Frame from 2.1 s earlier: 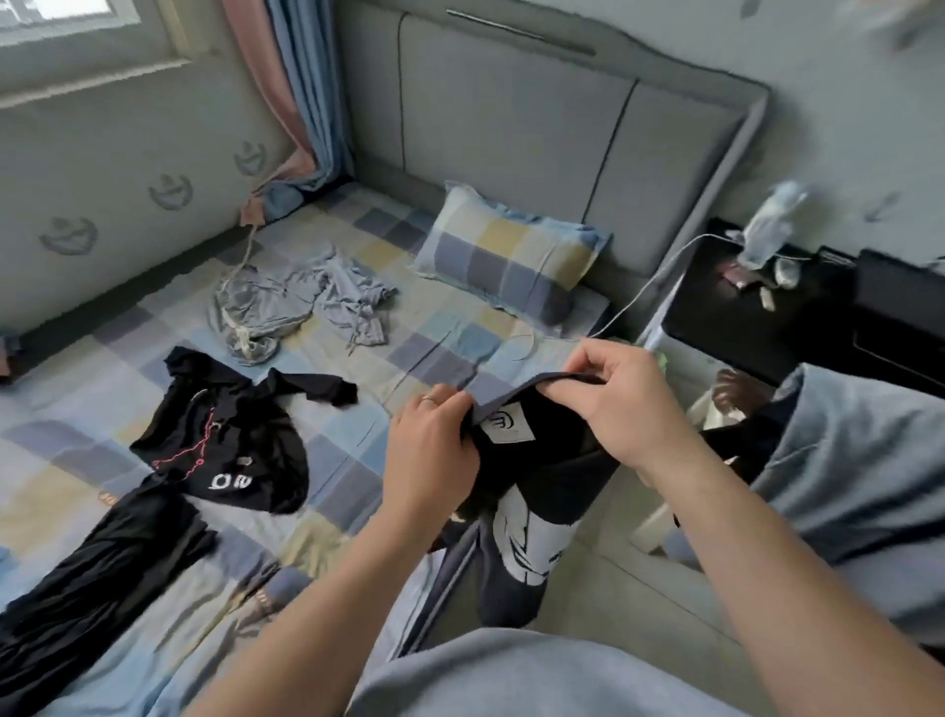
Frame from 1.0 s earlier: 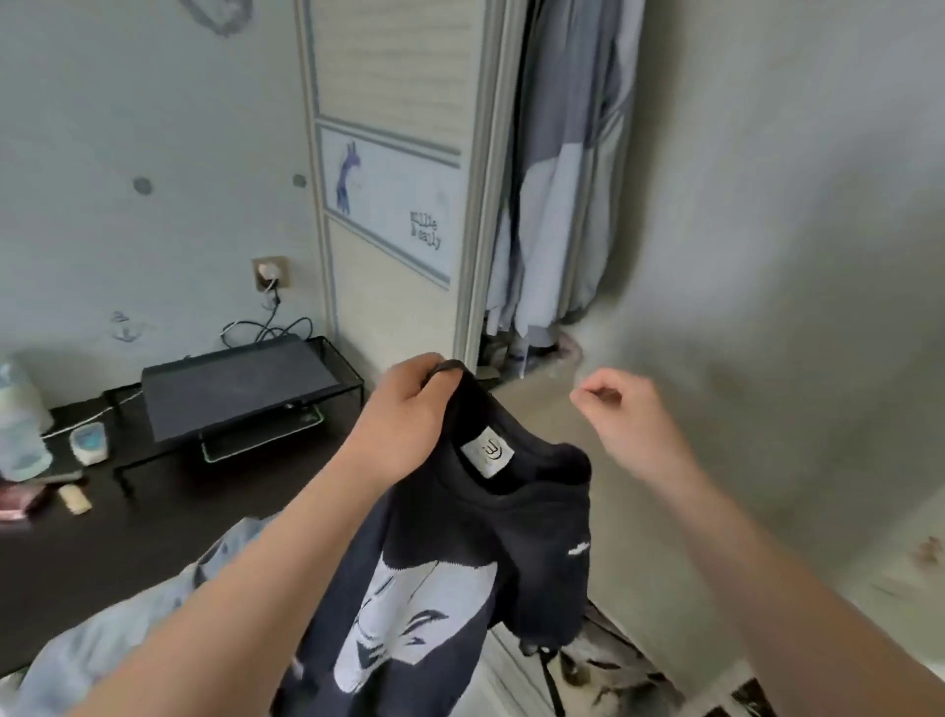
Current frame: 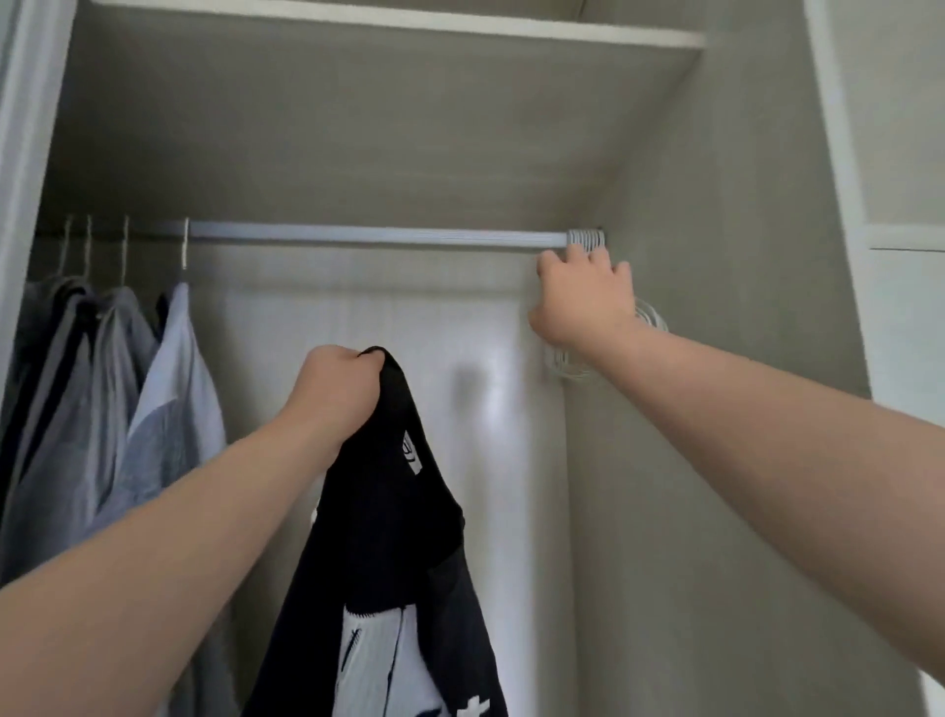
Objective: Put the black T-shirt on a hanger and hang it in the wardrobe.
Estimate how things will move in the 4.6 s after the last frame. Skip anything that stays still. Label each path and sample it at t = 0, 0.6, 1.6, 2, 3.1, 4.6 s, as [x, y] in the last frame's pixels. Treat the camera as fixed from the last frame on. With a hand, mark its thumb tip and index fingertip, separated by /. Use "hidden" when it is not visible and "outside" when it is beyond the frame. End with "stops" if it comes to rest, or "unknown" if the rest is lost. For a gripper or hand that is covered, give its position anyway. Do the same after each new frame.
black T-shirt with white face print: [387, 569] [384, 511] outside hidden hidden hidden
white wire hanger: hidden [569, 316] [583, 414] hidden hidden hidden
left hand: [377, 357]/[379, 368] [379, 319]/[375, 338] [176, 84]/[175, 136] unknown
right hand: [548, 303]/[549, 272] [606, 274]/[599, 259] [632, 247]/[637, 272] unknown

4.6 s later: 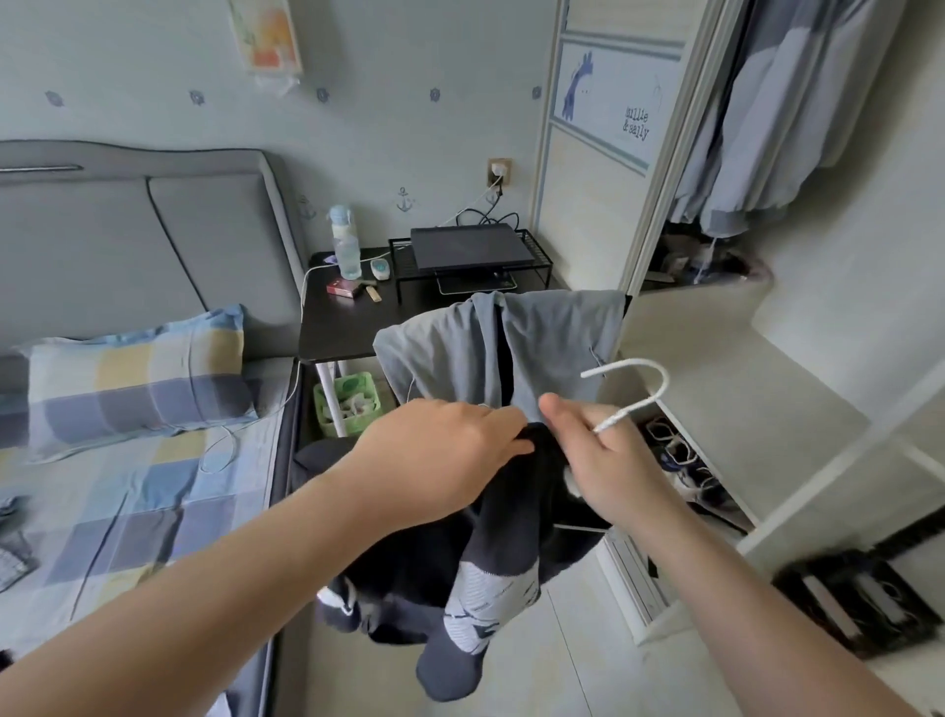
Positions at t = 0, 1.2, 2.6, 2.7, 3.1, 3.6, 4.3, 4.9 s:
black T-shirt with white face print: [458, 562] [426, 517] [491, 535] [507, 535] [533, 559] [512, 555] [504, 598] [505, 615]
white wire hanger: [583, 451] [477, 362] [515, 412] [540, 410] [561, 410] [548, 457] [540, 465] [531, 464]
left hand: [527, 440]/[489, 443] [408, 363]/[416, 375] [447, 419]/[458, 426] [405, 409]/[419, 413] [363, 409]/[387, 402] [340, 401]/[374, 402] [275, 423]/[310, 425] [407, 463]/[420, 455]
right hand: [544, 395]/[586, 446] [537, 490]/[549, 511] [520, 430]/[526, 419] [539, 425]/[538, 413] [559, 399]/[570, 431] [547, 448]/[562, 480] [540, 459]/[544, 493] [534, 454]/[530, 481]

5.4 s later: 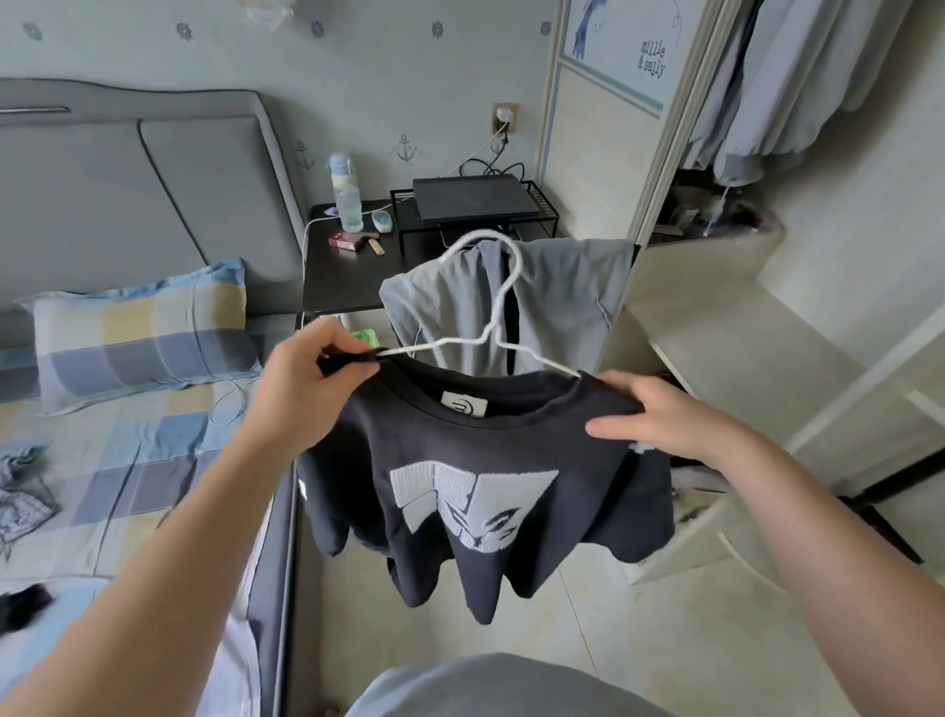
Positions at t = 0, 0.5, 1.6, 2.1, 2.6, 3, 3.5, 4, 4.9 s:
black T-shirt with white face print: [480, 480] [487, 463] [549, 481] [665, 495] [706, 446] [694, 343] [728, 258] [854, 98] outside
white wire hanger: [487, 344] [458, 316] [557, 338] [711, 355] [789, 339] [809, 274] [865, 148] outside outside
left hand: [370, 366]/[363, 361] [358, 355]/[347, 353] [446, 362]/[441, 349] [518, 364]/[529, 362] [607, 330]/[607, 337] [647, 251]/[645, 237] [737, 149]/[740, 148] [892, 22]/[894, 25] outside
right hand: [586, 430]/[573, 402] [622, 371]/[605, 396] [656, 382]/[677, 409] [820, 414]/[826, 436] [884, 399]/[874, 407] [858, 345]/[843, 349] [881, 191]/[855, 211] outside outside

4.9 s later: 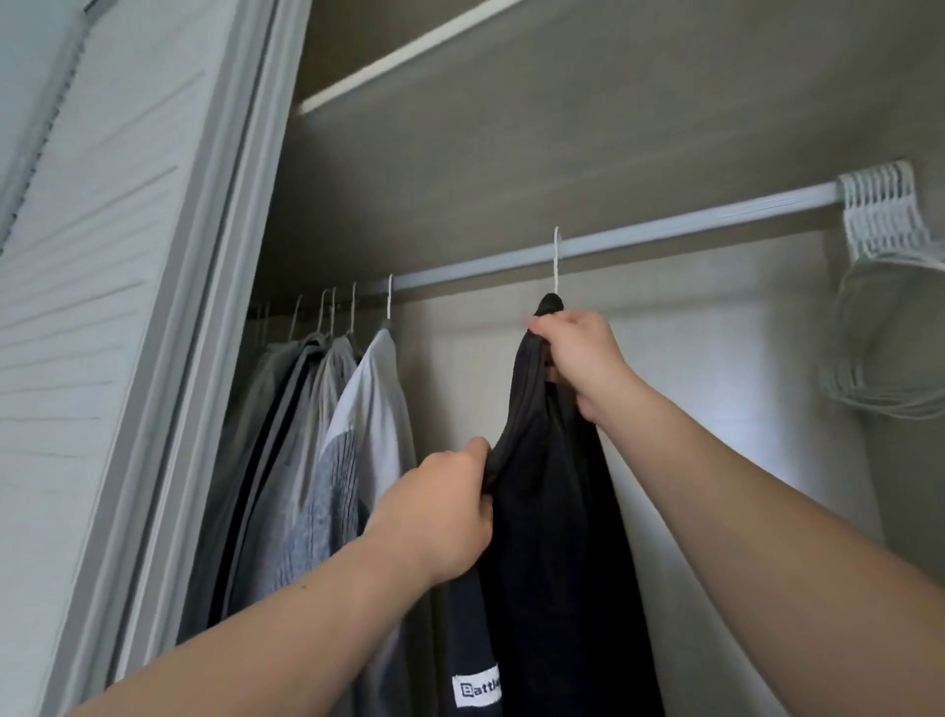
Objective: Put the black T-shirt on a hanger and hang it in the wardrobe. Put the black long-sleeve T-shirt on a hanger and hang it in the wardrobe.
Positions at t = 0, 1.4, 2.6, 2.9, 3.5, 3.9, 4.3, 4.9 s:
black T-shirt with white face print: [554, 540] [388, 549] hidden hidden hidden hidden hidden hidden
white wire hanger: [555, 288] [398, 328] hidden hidden hidden hidden hidden hidden
left hand: [484, 491]/[482, 476] [314, 494]/[342, 470] unknown
right hand: [528, 329]/[539, 327] [427, 381]/[409, 376] unknown

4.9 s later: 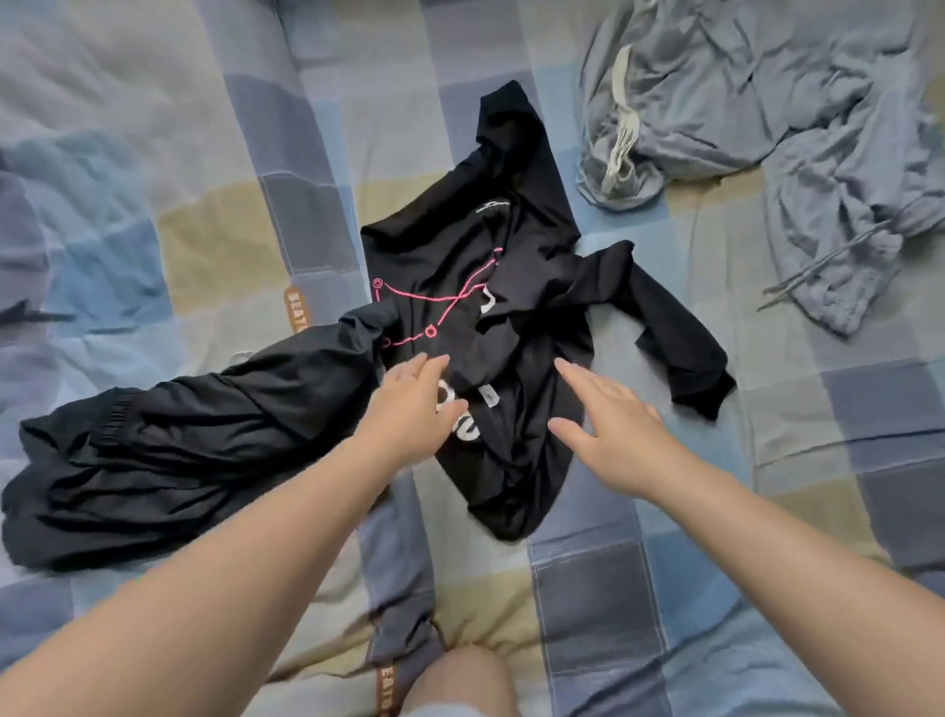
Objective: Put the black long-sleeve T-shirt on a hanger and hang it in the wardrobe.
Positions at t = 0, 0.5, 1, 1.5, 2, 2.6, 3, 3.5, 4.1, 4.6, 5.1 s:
black long-sleeve T-shirt with pink and white print: [495, 310] [500, 324] [498, 322] [563, 355] [623, 507] [612, 495] [619, 513] outside hidden hidden hidden
left hand: [461, 397]/[440, 352] [428, 280]/[406, 265] [427, 276]/[408, 266] [518, 404]/[502, 389] outside/[674, 703] [700, 598]/[682, 532] outside/[679, 711] outside unknown
right hand: [551, 416]/[556, 356] [445, 256]/[427, 196] [460, 226]/[464, 230] [607, 387]/[622, 409] [753, 683]/[781, 661] [718, 600]/[707, 544] [756, 692]/[764, 711] unknown

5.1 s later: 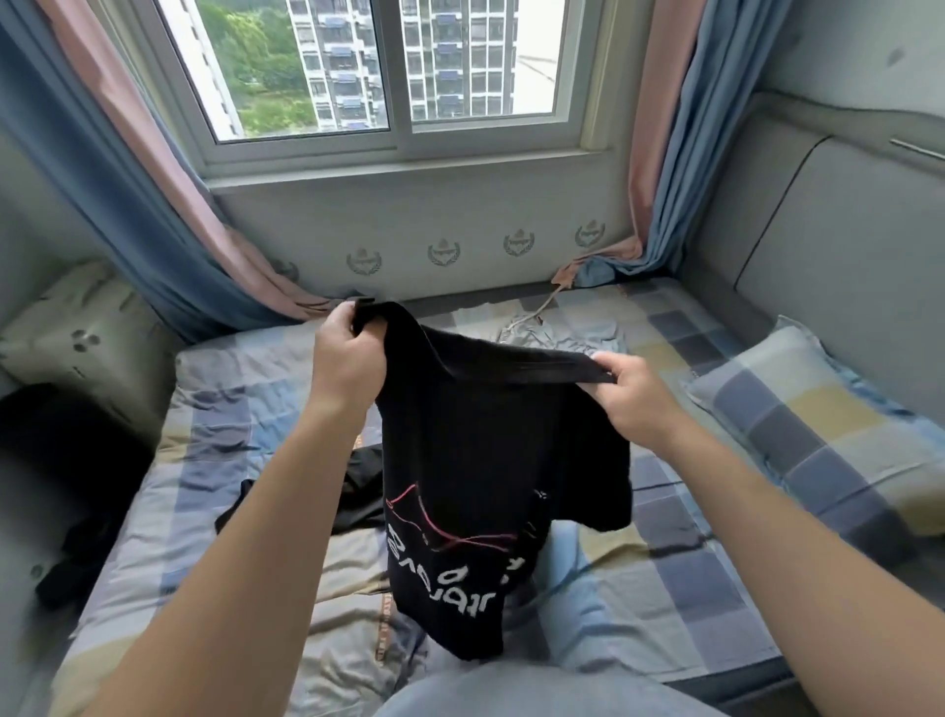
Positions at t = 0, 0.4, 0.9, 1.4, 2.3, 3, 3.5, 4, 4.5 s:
black long-sleeve T-shirt with pink and white print: [480, 473] [553, 516] [487, 532] [470, 534] [492, 541] [458, 538] [542, 566] [519, 522] [456, 568]
left hand: [377, 314]/[391, 315] [520, 405]/[531, 395] [426, 328]/[440, 364] [430, 422]/[437, 409] [447, 449]/[447, 466] [396, 379]/[409, 391] [466, 465]/[470, 465] [506, 521]/[508, 529] [445, 453]/[455, 470]
right hand: [570, 376]/[577, 392] [534, 362]/[538, 374] [551, 507]/[547, 502] [537, 438]/[533, 451] [557, 419]/[559, 397] [502, 512]/[524, 542] [528, 429]/[537, 459] [536, 360]/[533, 387] [473, 593]/[460, 510]

